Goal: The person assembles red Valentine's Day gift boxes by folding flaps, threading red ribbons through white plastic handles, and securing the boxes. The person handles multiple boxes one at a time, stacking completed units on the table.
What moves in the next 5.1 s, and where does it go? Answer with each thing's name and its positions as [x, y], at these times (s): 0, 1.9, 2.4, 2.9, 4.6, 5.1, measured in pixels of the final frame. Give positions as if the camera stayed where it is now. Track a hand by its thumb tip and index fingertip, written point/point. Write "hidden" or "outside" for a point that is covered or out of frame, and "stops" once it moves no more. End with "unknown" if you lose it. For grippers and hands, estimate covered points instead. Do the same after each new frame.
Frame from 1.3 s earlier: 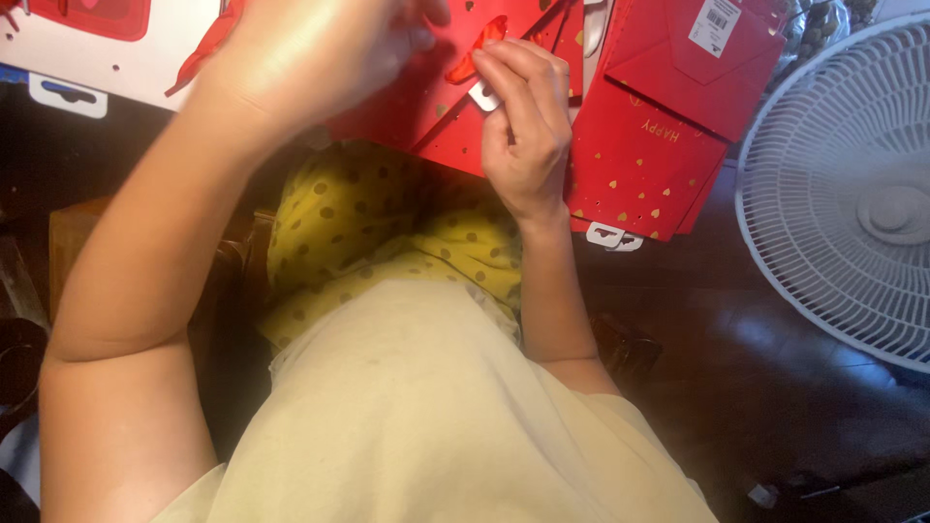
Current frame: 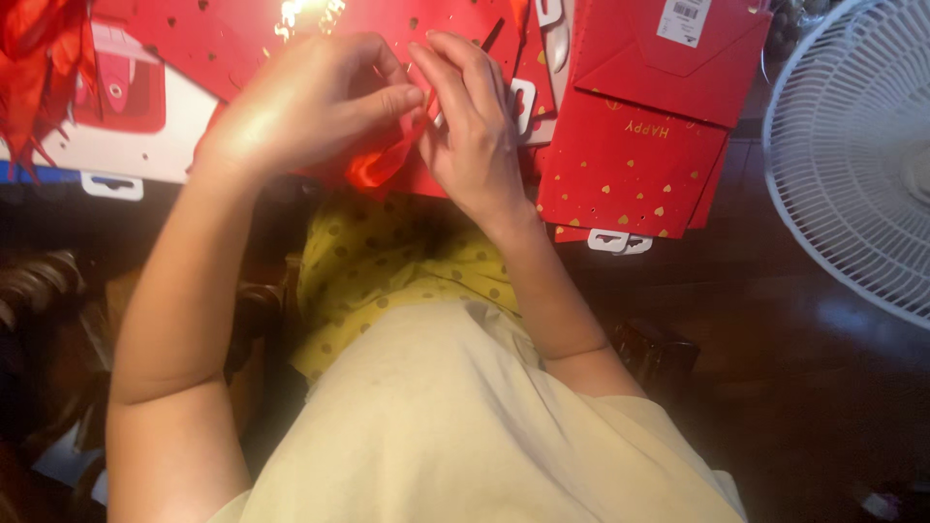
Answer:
red Valentine's gift bag with gold hearts: [327, 36] [318, 19] stops
red satin ribbon handle: [385, 157] [402, 166] stops
right hand: [434, 114]/[420, 48] [423, 110]/[415, 76] [418, 122]/[408, 88] [414, 120]/[406, 84] [423, 124]/[411, 91] [414, 114]/[406, 78]

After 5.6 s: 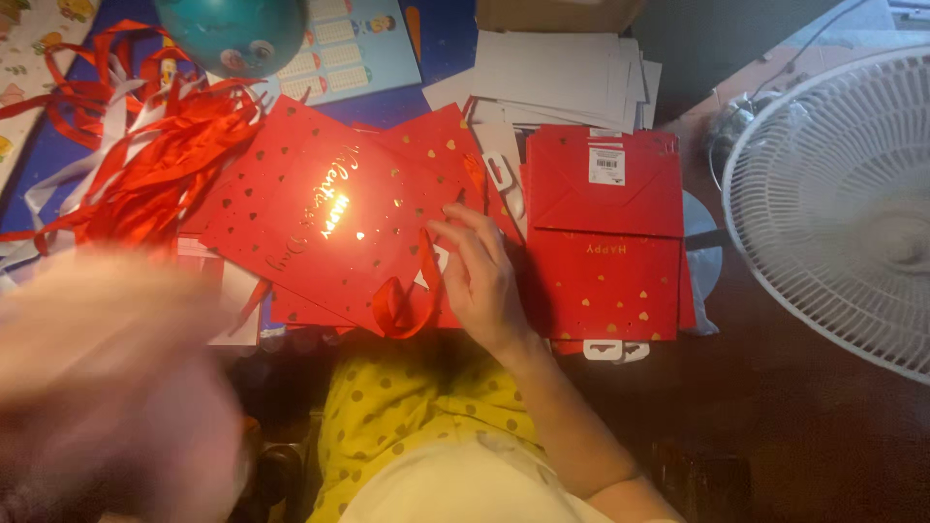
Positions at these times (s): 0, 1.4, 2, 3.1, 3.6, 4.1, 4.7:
red satin ribbon handle: [403, 302] [324, 256] [309, 263] [314, 263] [318, 294] [313, 262] [291, 212]
left hand: [293, 331]/[278, 317] [392, 223]/[399, 211] [402, 220]/[403, 217] [390, 206]/[391, 209] [373, 288]/[375, 243] [383, 229]/[376, 240] [389, 241]/[383, 227]
right hand: [458, 253]/[437, 224] [426, 237]/[428, 214] [425, 228]/[432, 219] [424, 229]/[430, 222] [427, 234]/[435, 217] [422, 246]/[436, 227] [421, 260]/[430, 244]

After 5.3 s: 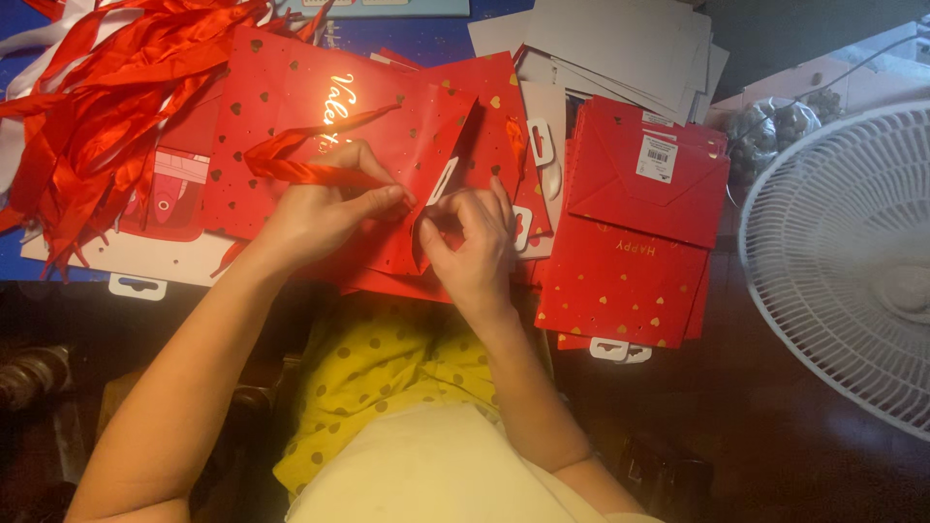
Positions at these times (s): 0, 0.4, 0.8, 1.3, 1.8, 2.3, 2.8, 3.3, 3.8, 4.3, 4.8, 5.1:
red Valentine's gift bag with gold hearts: [341, 150] [350, 153] [487, 69] [571, 129] [483, 138] [621, 156] [518, 155] [571, 148] [637, 206] stops
red satin ribbon handle: [283, 157] [278, 153] [284, 160] [401, 153] hidden hidden hidden hidden hidden hidden hidden hidden
left hand: [399, 198]/[391, 198] [375, 201]/[364, 201] [354, 230]/[344, 223] [508, 176]/[454, 147] outside/[384, 4] [540, 154]/[537, 152] [492, 195]/[496, 175] [557, 314]/[596, 282] [557, 299]/[586, 268] [194, 338]/[201, 286] [116, 317]/[155, 295] [198, 273]/[216, 254]
right hand: [427, 221]/[440, 214] [432, 214]/[442, 204] [554, 204]/[555, 196] [569, 184]/[564, 168] [543, 305]/[531, 281] [529, 266]/[518, 240] [611, 236]/[664, 179] [653, 213]/[693, 138] [678, 224]/[692, 188] [301, 252]/[249, 206] [210, 296]/[133, 278] [143, 330]/[65, 312]

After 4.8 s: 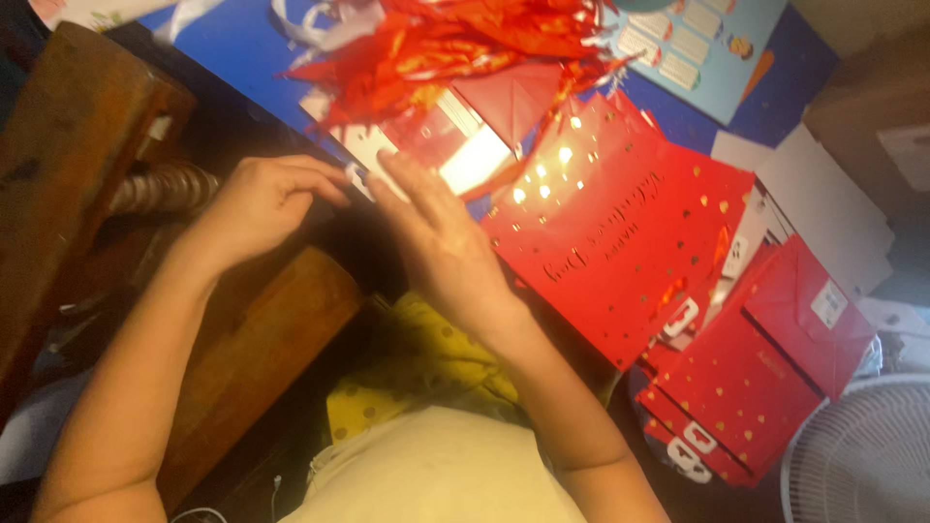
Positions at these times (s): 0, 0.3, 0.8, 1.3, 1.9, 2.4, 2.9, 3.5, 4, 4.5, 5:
left hand: [316, 189]/[354, 190] [369, 186]/[387, 179] [371, 196]/[375, 189] [369, 177]/[368, 170] [356, 191]/[365, 178] [423, 25]/[411, 20] [489, 90]/[501, 48] [624, 286]/[640, 261] [627, 273]/[621, 261] [630, 278]/[617, 271] [658, 271]/[650, 244]
right hand: [407, 219]/[376, 174] [338, 214]/[303, 166] [355, 189]/[337, 109] [386, 185]/[380, 120] [351, 198]/[364, 107] unknown

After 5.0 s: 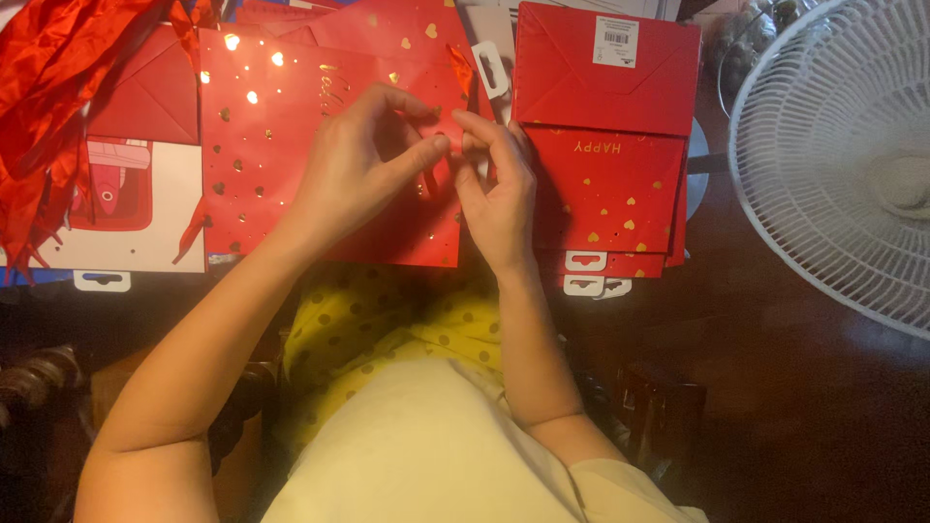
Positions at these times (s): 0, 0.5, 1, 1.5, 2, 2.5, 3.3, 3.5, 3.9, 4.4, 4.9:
red satin ribbon handle: [430, 167] [428, 164] [425, 155] [400, 149] [406, 149] [390, 139] [352, 142] [357, 128] [359, 133] [356, 148] [328, 79]
left hand: [437, 144]/[417, 123] [424, 139]/[419, 140] [415, 135]/[404, 121] [425, 128]/[419, 123] [433, 139]/[424, 132] [417, 129]/[407, 123] [367, 101]/[362, 113] [389, 109]/[380, 113] [397, 112]/[395, 112] [380, 96]/[378, 101] [420, 203]/[401, 179]
right hand: [458, 158]/[463, 116] [452, 157]/[459, 117] [453, 155]/[457, 117] [451, 157]/[456, 118] [455, 158]/[465, 118] [476, 146]/[489, 88] [416, 154]/[418, 104] [415, 136]/[423, 101] [427, 133]/[427, 112] [438, 130]/[439, 116] [453, 142]/[446, 113]

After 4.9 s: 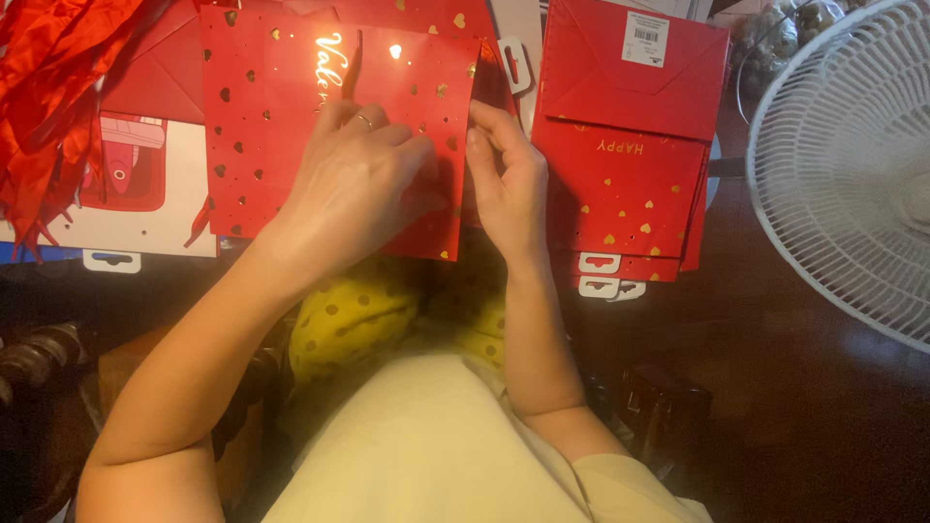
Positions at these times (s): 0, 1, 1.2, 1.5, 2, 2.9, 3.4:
red Valentine's gift bag with gold hearts: [337, 131] [301, 108] [317, 102] [345, 98] [342, 98] [326, 103] [324, 106]
red satin ribbon handle: [353, 65] [312, 76] [320, 79] [379, 95] [356, 108] [368, 126] [375, 130]
left hand: [436, 196]/[419, 171] [425, 152]/[406, 125] [419, 143]/[404, 126] [435, 132]/[404, 97] [428, 131]/[416, 123] [416, 153]/[402, 140] [413, 165]/[402, 142]
right hand: [472, 135]/[466, 105] [448, 151]/[448, 124] [451, 150]/[460, 134] [468, 146]/[471, 133] [460, 152]/[473, 138] [462, 151]/[451, 132] [450, 159]/[450, 142]

